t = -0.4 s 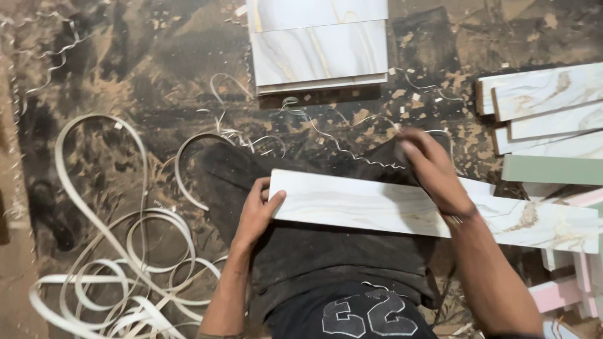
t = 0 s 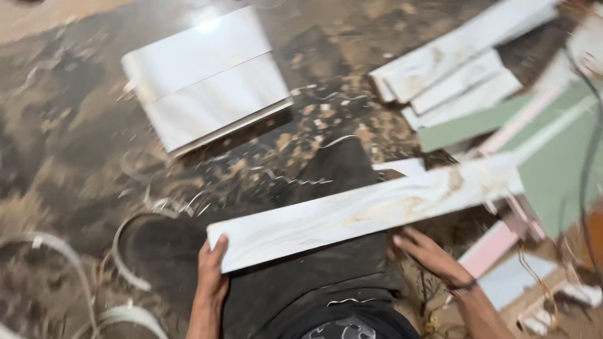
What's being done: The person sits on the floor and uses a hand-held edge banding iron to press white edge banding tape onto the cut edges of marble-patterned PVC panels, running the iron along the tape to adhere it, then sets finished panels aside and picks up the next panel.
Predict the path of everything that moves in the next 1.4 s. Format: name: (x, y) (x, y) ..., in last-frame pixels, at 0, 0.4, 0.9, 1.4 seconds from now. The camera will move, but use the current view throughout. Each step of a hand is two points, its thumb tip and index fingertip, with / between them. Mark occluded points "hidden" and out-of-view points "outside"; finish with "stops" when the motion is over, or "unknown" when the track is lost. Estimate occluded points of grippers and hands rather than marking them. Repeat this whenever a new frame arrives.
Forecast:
long white marble-patterned panel: (367, 209) (365, 145) (428, 90) (477, 43)
small metal trimming blade: (396, 245) (394, 189) (389, 162) (439, 106)
left hand: (225, 236)/(231, 228) (271, 213)/(266, 203) (356, 151)/(348, 142) (306, 205)/(305, 196)
right hand: (400, 238)/(393, 242) (403, 171)/(387, 164) (388, 145)/(391, 142) (445, 78)/(444, 82)

